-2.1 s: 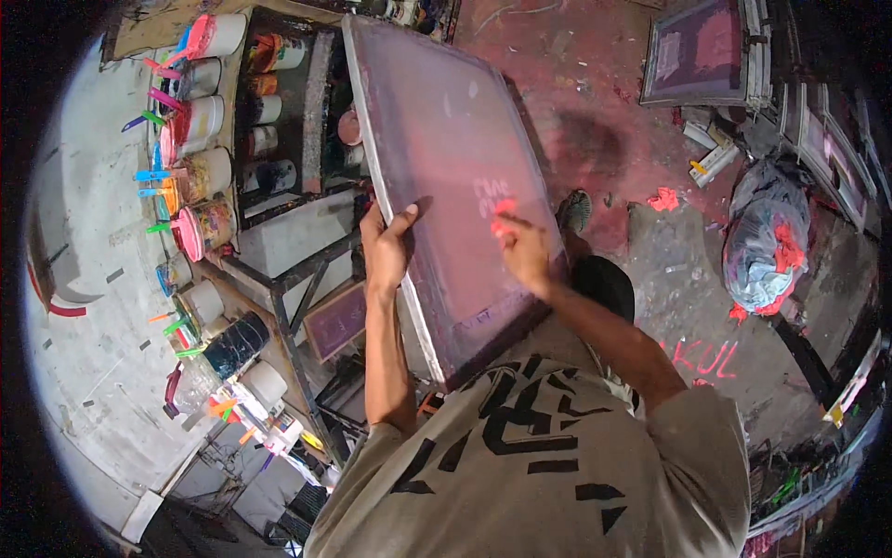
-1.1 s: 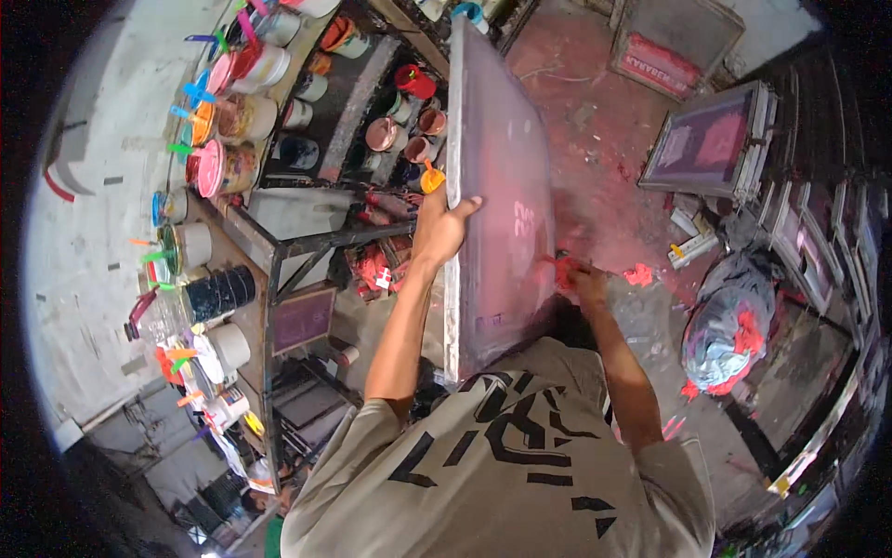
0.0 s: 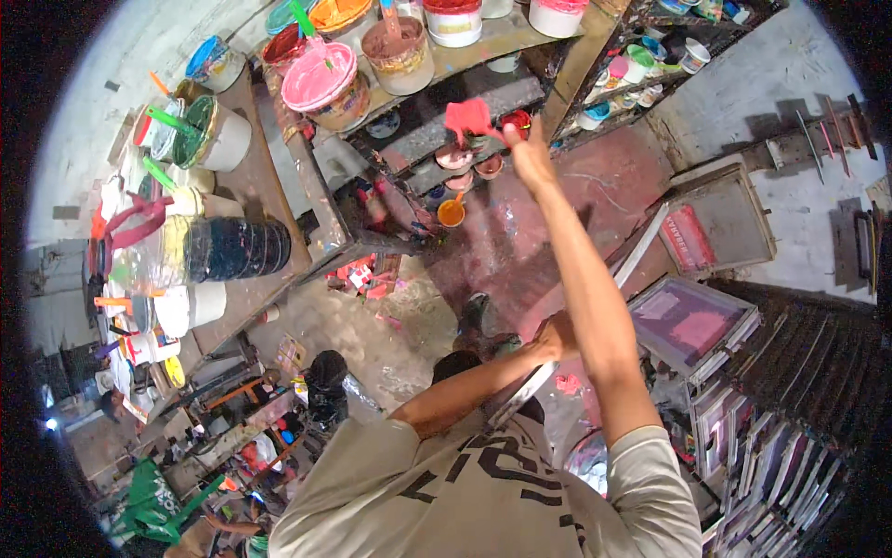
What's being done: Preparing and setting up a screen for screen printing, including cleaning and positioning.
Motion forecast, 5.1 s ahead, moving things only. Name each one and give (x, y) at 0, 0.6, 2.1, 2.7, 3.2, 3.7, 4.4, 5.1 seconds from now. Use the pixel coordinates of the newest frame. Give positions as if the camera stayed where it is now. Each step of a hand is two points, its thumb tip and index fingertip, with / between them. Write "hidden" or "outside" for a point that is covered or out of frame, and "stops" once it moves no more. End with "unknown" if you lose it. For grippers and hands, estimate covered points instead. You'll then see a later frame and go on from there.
metal-framed pink printing screen: (592, 307) (619, 294) (597, 264) (568, 316) (504, 339) (504, 367) (563, 423) outside
red cleaning rag: (468, 119) (529, 115) (454, 122) (427, 314) (338, 271) hidden hidden hidden
left hand: (588, 339)/(589, 315) (614, 316)/(612, 295) (552, 314)/(551, 292) (539, 359)/(545, 334) (459, 389)/(463, 360) (443, 403)/(450, 382) (539, 453)/(537, 425) outside
right hand: (509, 129)/(534, 121) (711, 401)/(685, 340) (461, 118)/(461, 108) (433, 294)/(433, 283) (352, 271)/(359, 257) (358, 296)/(365, 297) (476, 469)/(494, 479) outside

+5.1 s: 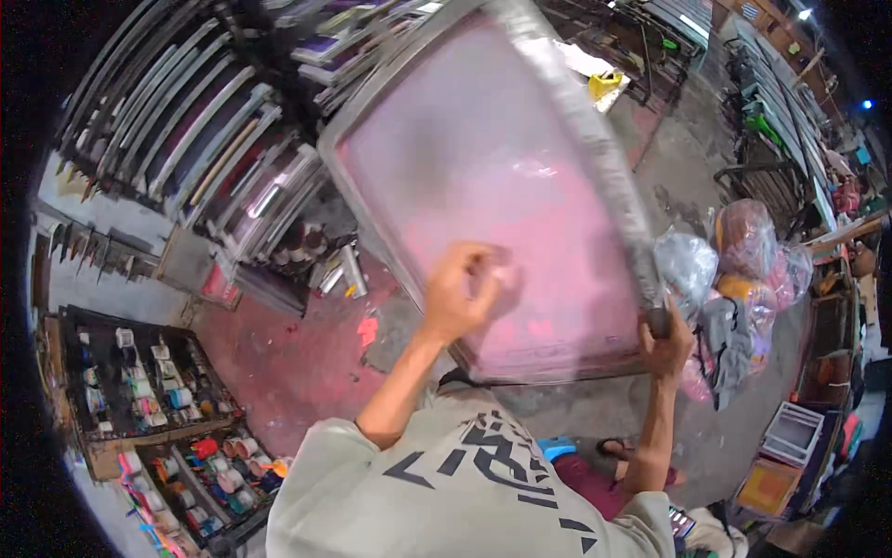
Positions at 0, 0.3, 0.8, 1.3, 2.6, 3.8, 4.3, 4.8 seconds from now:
metal-framed pink printing screen: (495, 202) (646, 126) (716, 100) (716, 65) (714, 49) (686, 30) stops
left hand: (493, 279)/(480, 249) (525, 156)/(513, 160) (659, 78)/(646, 81) (679, 47)/(671, 53) (701, 45)/(695, 49) (699, 43)/(698, 50) (692, 43)/(687, 45) (690, 40)/(688, 42)
right hand: (646, 315)/(666, 292) (712, 257)/(716, 264) (755, 177)/(754, 187) (751, 110)/(751, 117) (742, 75)/(744, 82) (704, 39)/(706, 43) stops

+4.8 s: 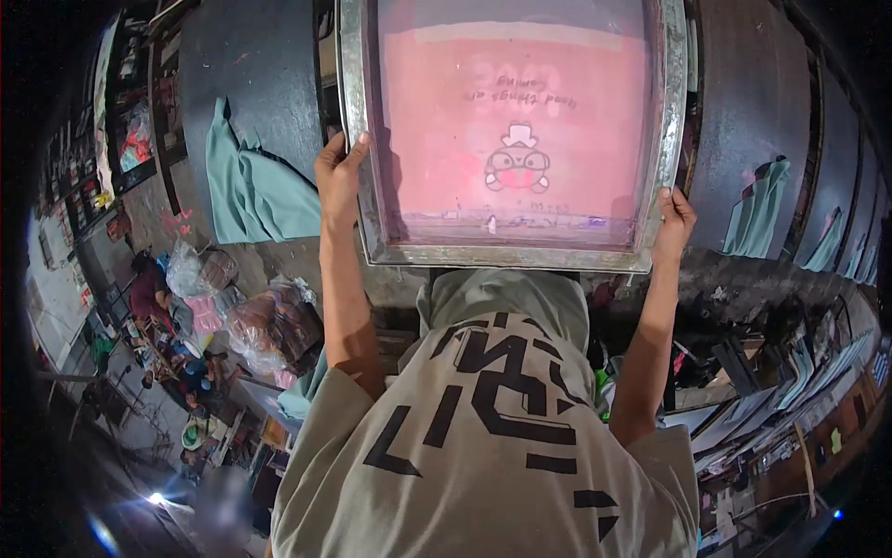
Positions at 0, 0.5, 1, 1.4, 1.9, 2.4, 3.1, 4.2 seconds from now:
metal-framed pink printing screen: (513, 84) (506, 89) (506, 97) (503, 102) (498, 106) stops
left hand: (366, 133)/(367, 131) (359, 135)/(360, 131) (362, 131)/(362, 120) (353, 127)/(355, 116) (348, 128)/(351, 119) (346, 129)/(351, 121) (339, 128)/(343, 122) (334, 115)/(340, 113)
right hand: (664, 185)/(656, 191) (662, 183)/(658, 181) (663, 173)/(658, 168) (661, 163)/(656, 161) (659, 162)/(658, 160) (656, 162)/(656, 160) (653, 161)/(657, 163) (648, 138)/(649, 137)

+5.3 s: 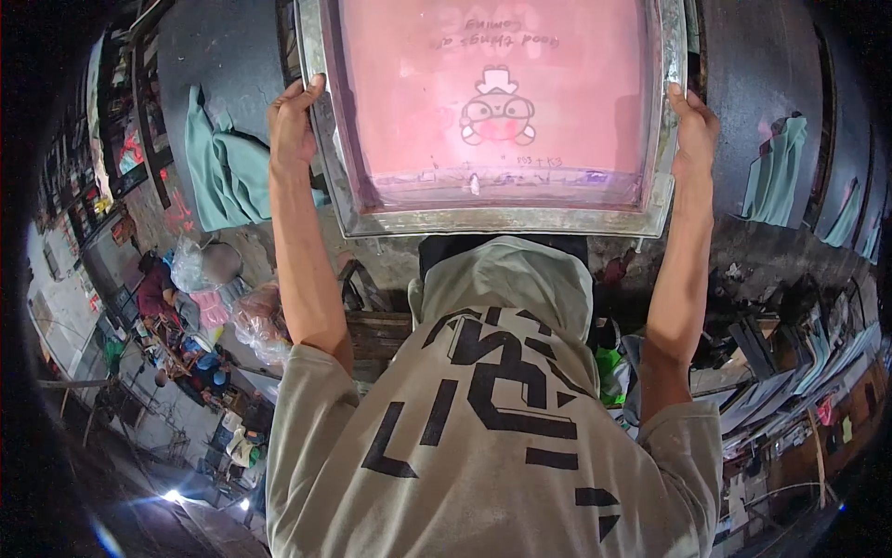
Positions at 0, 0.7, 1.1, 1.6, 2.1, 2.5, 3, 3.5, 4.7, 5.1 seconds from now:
metal-framed pink printing screen: (492, 53) (503, 52) (504, 53) (503, 53) (494, 53) (493, 50) (492, 8) (492, 9) outside outside
left hand: (319, 78)/(324, 76) (491, 223)/(452, 143) (494, 239)/(460, 146) (496, 237)/(466, 144) (495, 237)/(462, 144) (493, 237)/(462, 147) (494, 235)/(462, 148) (490, 238)/(466, 154) (379, 103)/(394, 62) outside
right hand: (667, 86)/(667, 87) (542, 235)/(530, 165) (549, 234)/(528, 162) (546, 232)/(531, 156) (538, 232)/(528, 156) (541, 232)/(530, 160) (541, 236)/(530, 162) (549, 69)/(553, 29) unknown

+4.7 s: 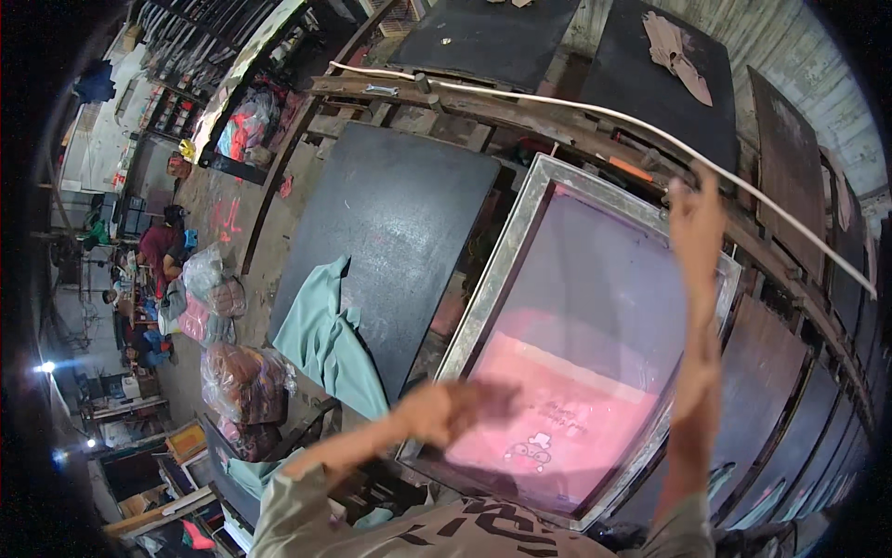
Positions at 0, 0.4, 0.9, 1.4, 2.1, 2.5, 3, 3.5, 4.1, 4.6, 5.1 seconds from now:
small metal wrench: (381, 91) hidden hidden hidden hidden (671, 261) (694, 233) (707, 344) (650, 229) (661, 206) (695, 251)
left hand: (473, 417)/(498, 400) (391, 93)/(382, 89) (352, 72)/(339, 63) (347, 66)/(337, 62) (359, 72)/(343, 62) (619, 336)/(620, 332) (610, 211)/(608, 205) (470, 255)/(470, 224) (636, 214)/(643, 197) (629, 215)/(638, 203) (631, 214)/(652, 204)
right hand: (669, 186)/(692, 172) (557, 317)/(566, 305) (553, 318)/(564, 305) (550, 321)/(563, 308) (550, 274)/(546, 288) (662, 258)/(640, 265) (688, 250)/(682, 259) (703, 362)/(692, 360) (656, 238)/(643, 241) (677, 198)/(679, 201) (688, 255)/(681, 259)

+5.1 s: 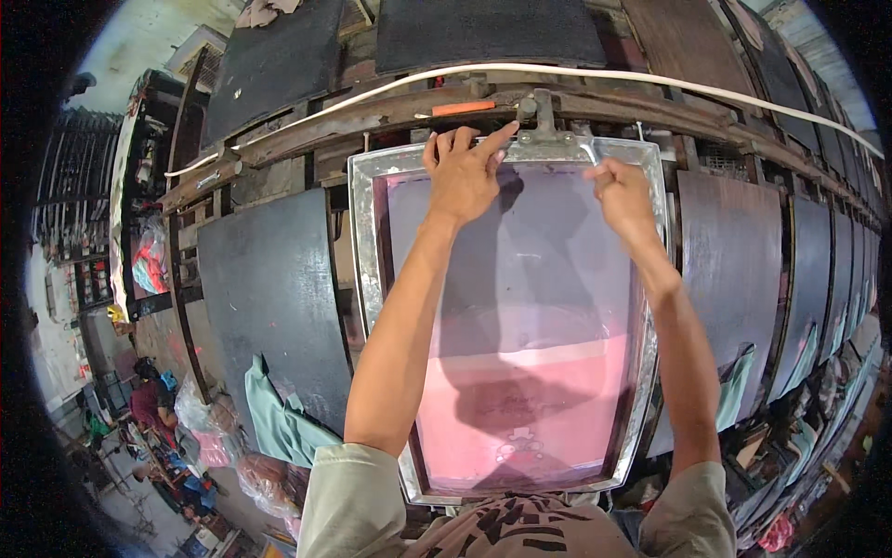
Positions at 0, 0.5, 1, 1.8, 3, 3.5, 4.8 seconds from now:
metal-framed pink printing screen: (516, 314) (516, 314) (516, 314) (516, 314) (513, 356) stops
small metal wrench: (592, 155) (571, 158) (581, 147) (632, 159) (659, 388) (664, 388) (667, 382)
left hand: (493, 154)/(512, 130) (491, 156)/(512, 133) (490, 155)/(511, 132) (490, 155)/(506, 130) (387, 396)/(382, 384) (383, 404)/(386, 396) (387, 404)/(391, 401)
right hand: (584, 164)/(579, 172) (570, 167)/(556, 179) (598, 164)/(605, 171) (649, 207)/(642, 195) (645, 393)/(640, 393) (648, 391)/(644, 385) (650, 386)/(646, 379)

